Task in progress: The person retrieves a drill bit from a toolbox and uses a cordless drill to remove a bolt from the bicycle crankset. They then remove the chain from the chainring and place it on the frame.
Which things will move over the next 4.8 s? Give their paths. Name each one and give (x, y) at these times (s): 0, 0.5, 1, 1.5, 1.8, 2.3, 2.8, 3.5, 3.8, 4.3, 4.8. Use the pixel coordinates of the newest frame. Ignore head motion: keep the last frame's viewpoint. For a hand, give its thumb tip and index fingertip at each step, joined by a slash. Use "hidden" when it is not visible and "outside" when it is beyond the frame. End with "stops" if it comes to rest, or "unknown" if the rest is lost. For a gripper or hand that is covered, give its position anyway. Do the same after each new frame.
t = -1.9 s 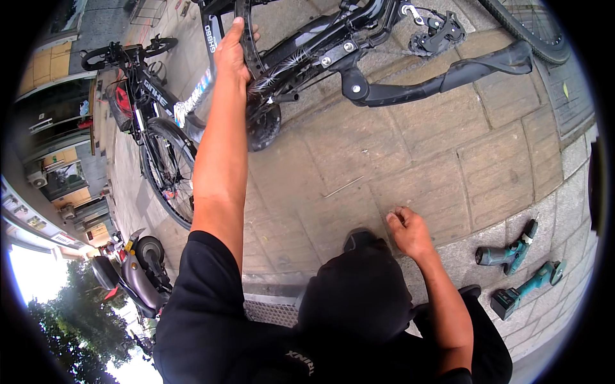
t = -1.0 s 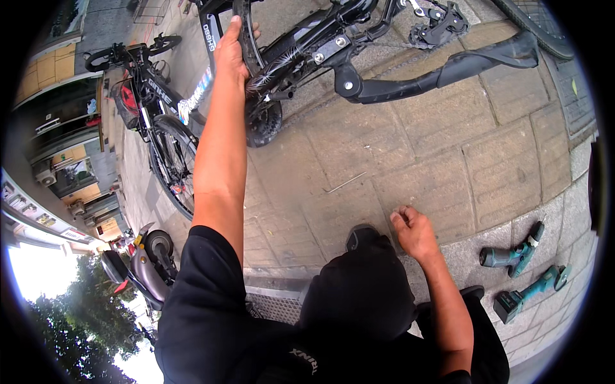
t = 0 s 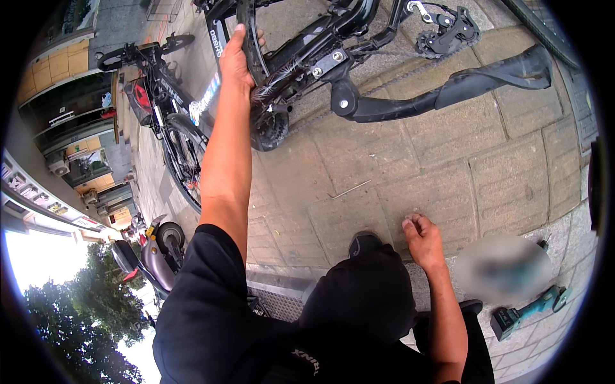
black rear mudguard: (250, 38) (251, 37) (254, 19) (264, 11) (270, 10) (264, 7) (265, 7) (276, 14) (275, 13) (264, 11) (264, 18)
small metal bolt: (410, 218) (412, 217) (409, 216) (415, 191) (426, 184) hidden hidden hidden hidden (332, 111) (399, 184)
left hand: (239, 27)/(254, 30) (241, 27)/(254, 30) (252, 25)/(260, 26) (271, 16)/(275, 18) (272, 13)/(278, 18) (268, 13)/(275, 18) (270, 14)/(277, 18) (284, 18)/(283, 21) (283, 21)/(281, 24) (265, 24)/(274, 30) (268, 21)/(288, 31)
right hand: (408, 222)/(409, 220) (409, 222)/(410, 221) (405, 222)/(409, 221) (410, 192)/(419, 191) (419, 184)/(429, 181) (423, 208)/(427, 203) (435, 211)/(440, 203) (458, 321)/(494, 282) (304, 306)/outside (322, 137)/(332, 94) (386, 198)/(404, 175)

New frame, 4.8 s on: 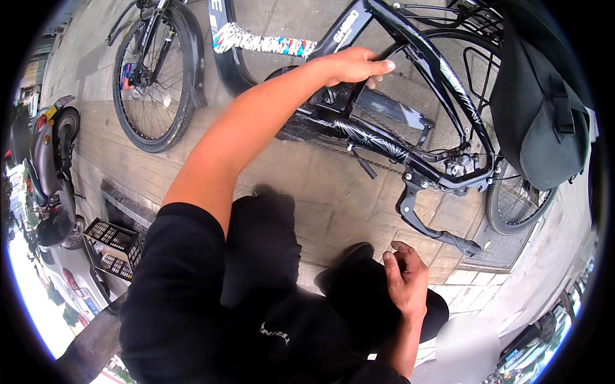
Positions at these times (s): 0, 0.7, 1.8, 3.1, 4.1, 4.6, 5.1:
black rear mudguard: (389, 52) (390, 58) (374, 70) (380, 64) (384, 64) (388, 65) (455, 15)
small metal bolt: (395, 252) hidden hidden hidden (314, 176) (395, 177) (475, 276)
left hand: (396, 68)/(385, 74) (394, 76)/(381, 82) (280, 80)/(286, 70) (349, 113)/(357, 87) (359, 116)/(360, 98) (366, 116)/(358, 96) unknown
right hand: (389, 257)/(396, 247) (353, 158)/(346, 158) (333, 148)/(327, 159) (332, 149)/(326, 155) (318, 176)/(323, 179) (394, 182)/(393, 178) (481, 337)/(472, 325)

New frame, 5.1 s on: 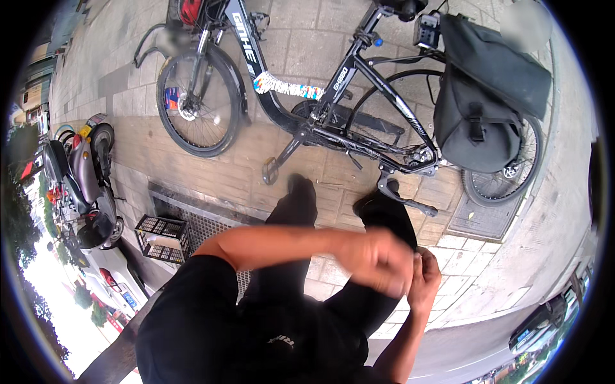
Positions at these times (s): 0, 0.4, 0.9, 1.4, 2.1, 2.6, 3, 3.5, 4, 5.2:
black rear mudguard: (370, 93) (370, 93) (370, 93) (370, 93) (370, 93) (370, 93) (370, 93) (351, 98) (363, 100) (362, 97)
small metal bolt: (393, 215) (421, 270) hidden hidden (453, 288) (408, 201) hidden hidden hidden hidden
right hand: (417, 256)/(416, 252) (415, 275)/(422, 261) (438, 360)/(446, 337) (410, 364)/(412, 359) (450, 289)/(454, 282) (404, 200)/(404, 201) (359, 139)/(364, 139) (360, 126)/(360, 130) (363, 119)/(366, 132) (354, 125)/(353, 129)

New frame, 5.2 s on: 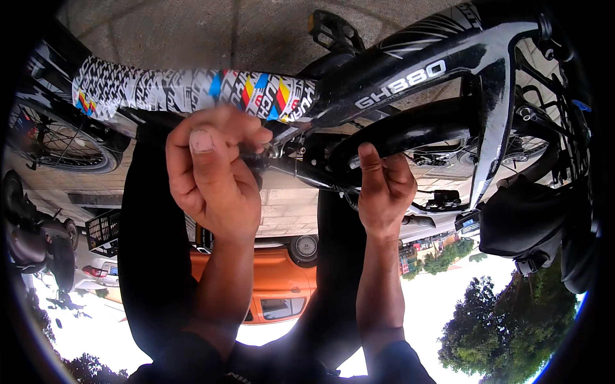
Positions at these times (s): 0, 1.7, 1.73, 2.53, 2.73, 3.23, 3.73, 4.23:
left hand: (189, 145)/(214, 111) (262, 111)/(231, 91) (262, 110)/(231, 91) stops
right hand: (367, 149)/(364, 156) (358, 159)/(358, 153) (356, 159)/(356, 154) (361, 152)/(360, 152) stops

